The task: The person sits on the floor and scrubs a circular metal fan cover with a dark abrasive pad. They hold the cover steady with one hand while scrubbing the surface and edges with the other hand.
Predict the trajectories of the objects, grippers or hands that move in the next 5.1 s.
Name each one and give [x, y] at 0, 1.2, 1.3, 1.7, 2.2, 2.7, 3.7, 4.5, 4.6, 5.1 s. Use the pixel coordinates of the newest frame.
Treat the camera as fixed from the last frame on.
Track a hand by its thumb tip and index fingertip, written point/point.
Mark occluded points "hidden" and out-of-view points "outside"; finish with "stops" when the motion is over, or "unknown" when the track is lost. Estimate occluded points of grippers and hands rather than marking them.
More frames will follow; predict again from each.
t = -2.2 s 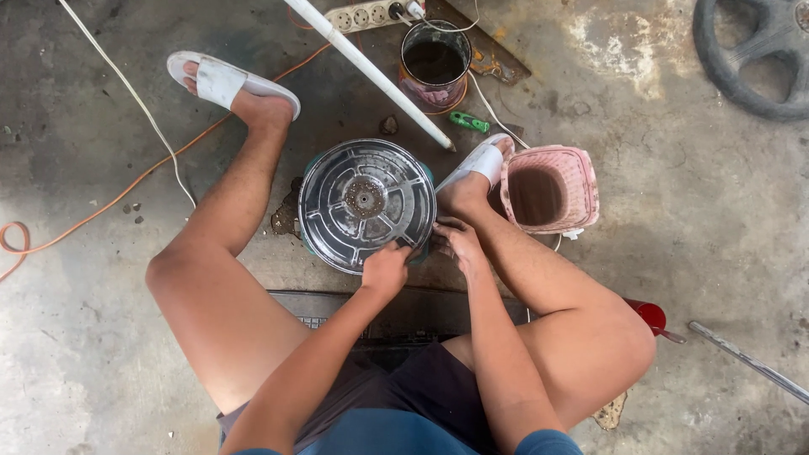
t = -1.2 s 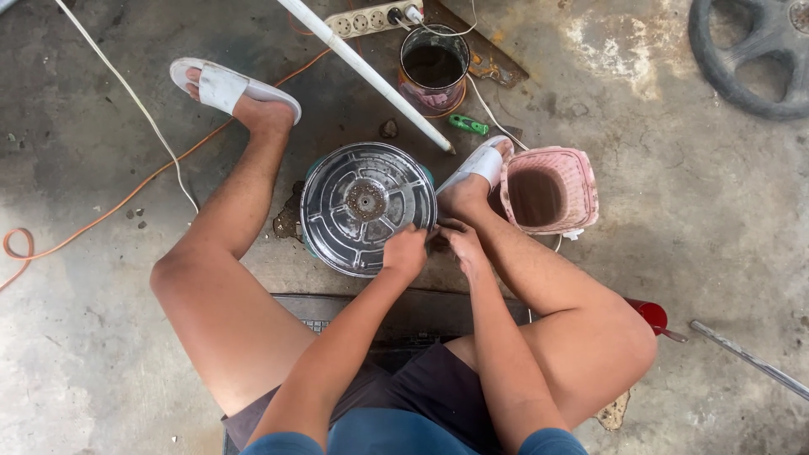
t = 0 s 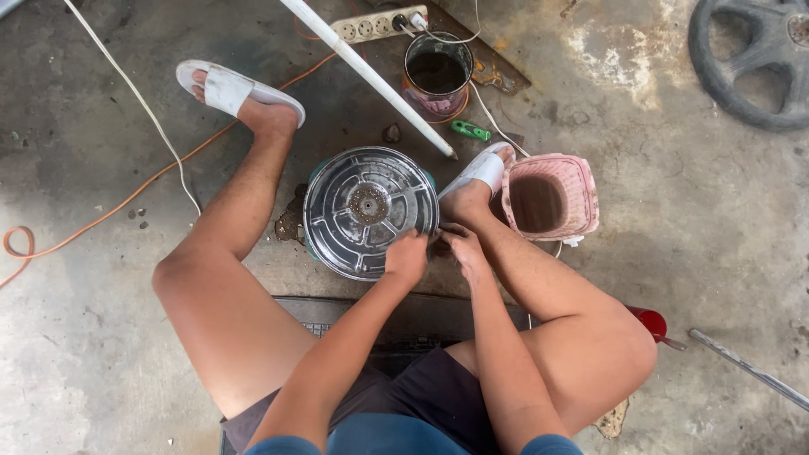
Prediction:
dark abrasive pad: [430, 239] [430, 236] [424, 250] [431, 243] [423, 254] [414, 260] [425, 256] [407, 266] stops
left hand: [419, 248]/[420, 246] [422, 246]/[423, 243] [414, 257]/[417, 253] [419, 251]/[423, 247] [411, 259]/[416, 254] [405, 270]/[411, 262] [413, 261]/[422, 253] [394, 267]/[401, 267] stops

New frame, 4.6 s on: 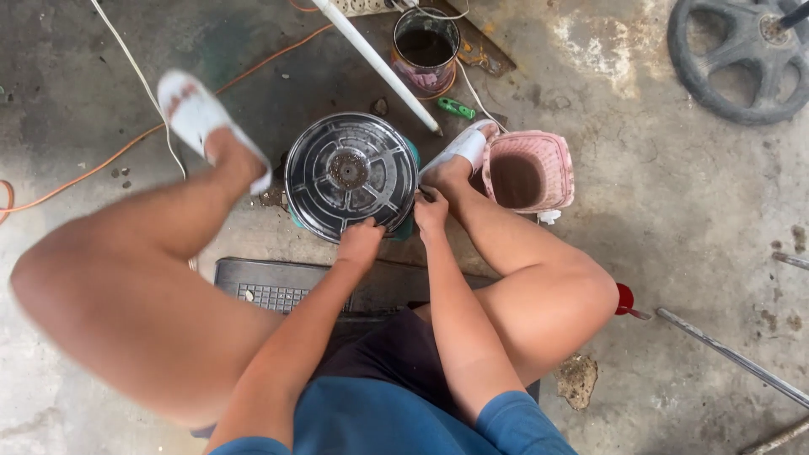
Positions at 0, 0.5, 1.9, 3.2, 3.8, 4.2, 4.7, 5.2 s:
dark abrasive pad: [384, 231] [386, 226] [405, 216] [398, 228] [396, 226] [408, 212] [410, 210] [402, 222]
left hand: [373, 234]/[378, 234] [374, 230]/[381, 232] [402, 221]/[402, 214] [390, 237]/[395, 228] [389, 239]/[392, 229] [400, 223]/[402, 212] [403, 219]/[404, 210] [395, 229]/[397, 221]
right hand: [416, 189]/[417, 188] [410, 186]/[416, 190] [418, 194]/[421, 200] stops

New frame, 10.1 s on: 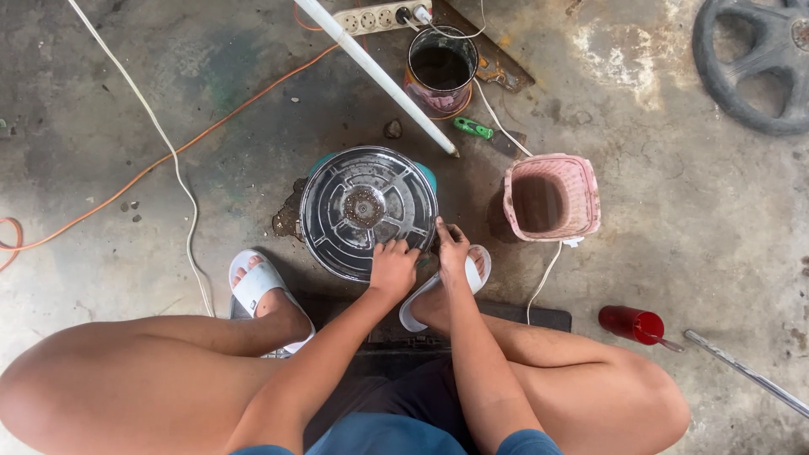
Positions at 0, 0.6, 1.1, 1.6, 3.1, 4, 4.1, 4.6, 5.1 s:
dark abrasive pad: [418, 258] [425, 250] [425, 251] [414, 258] [432, 241] [432, 239] [424, 251] [432, 238] [433, 237]
left hand: [412, 263]/[415, 256] [419, 254]/[418, 249] [416, 256]/[417, 251] [407, 266]/[408, 260] [426, 246]/[423, 240] [426, 244]/[424, 238] [418, 256]/[418, 251] [426, 242]/[426, 236] [426, 245]/[424, 239]

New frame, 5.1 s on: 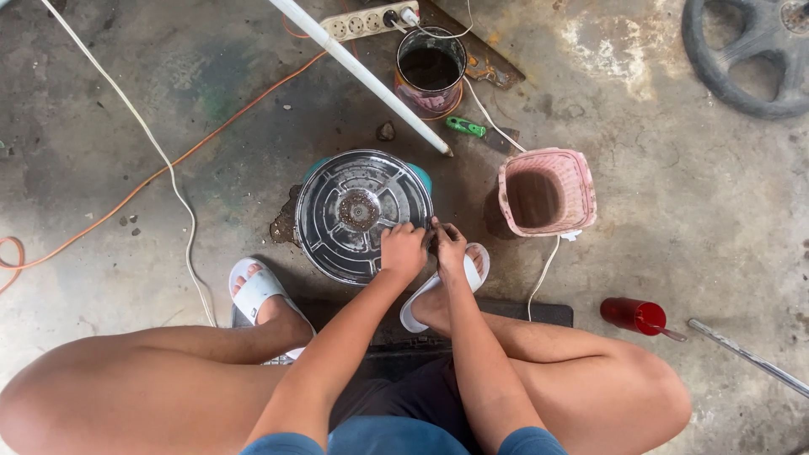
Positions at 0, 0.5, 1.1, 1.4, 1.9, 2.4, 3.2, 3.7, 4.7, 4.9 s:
round metal fan cover: [363, 216] [362, 216] [361, 217] [361, 216] [363, 217] [363, 214] [361, 216] [362, 214] [348, 225] [348, 225]
dark abrasive pad: [429, 236] [420, 251] [421, 250] [418, 252] [428, 238] [430, 236] [424, 234] [426, 236] [409, 255] [404, 250]
left hand: [422, 244]/[420, 238] [411, 258]/[413, 251] [414, 254]/[413, 250] [412, 258]/[412, 251] [421, 245]/[420, 235] [422, 242]/[421, 235] [422, 239]/[418, 233] [420, 241]/[421, 235] [406, 257]/[403, 255] [406, 252]/[402, 245]
right hand: [434, 217]/[436, 230] [433, 217]/[435, 230] [432, 217]/[434, 230] [432, 218]/[434, 229] [432, 217]/[433, 229] [434, 214]/[434, 227] [431, 214]/[435, 229] [434, 214]/[440, 227] [376, 392]/[369, 343] [400, 342]/[390, 278]

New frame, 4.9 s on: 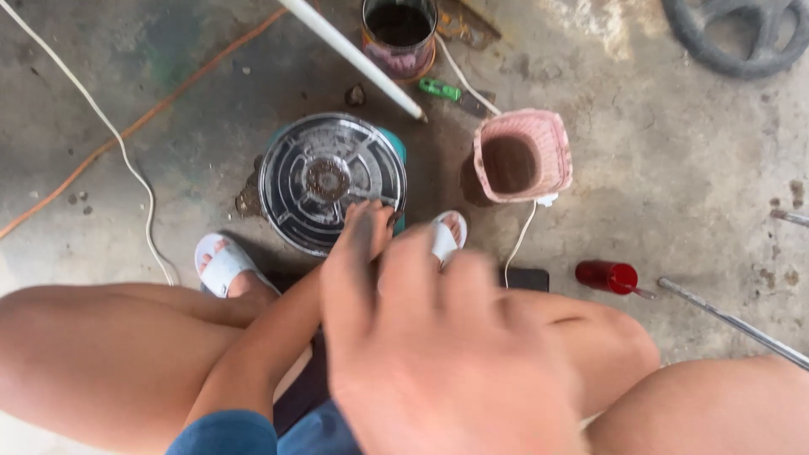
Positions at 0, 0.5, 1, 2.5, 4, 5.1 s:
round metal fan cover: [331, 183] [331, 183] [331, 183] [347, 181] stops
dark abrasive pad: [392, 216] [395, 213] [395, 212] [398, 221] [398, 224] [413, 208]
left hand: [394, 218]/[389, 212] [394, 221]/[391, 218] [394, 217]/[391, 212] [406, 219]/[400, 219] [406, 218]/[397, 219] [404, 213]/[406, 209]
right hand: [387, 277]/[374, 210] [417, 306]/[394, 284] [438, 217]/[450, 202] [417, 189]/[417, 193] stops

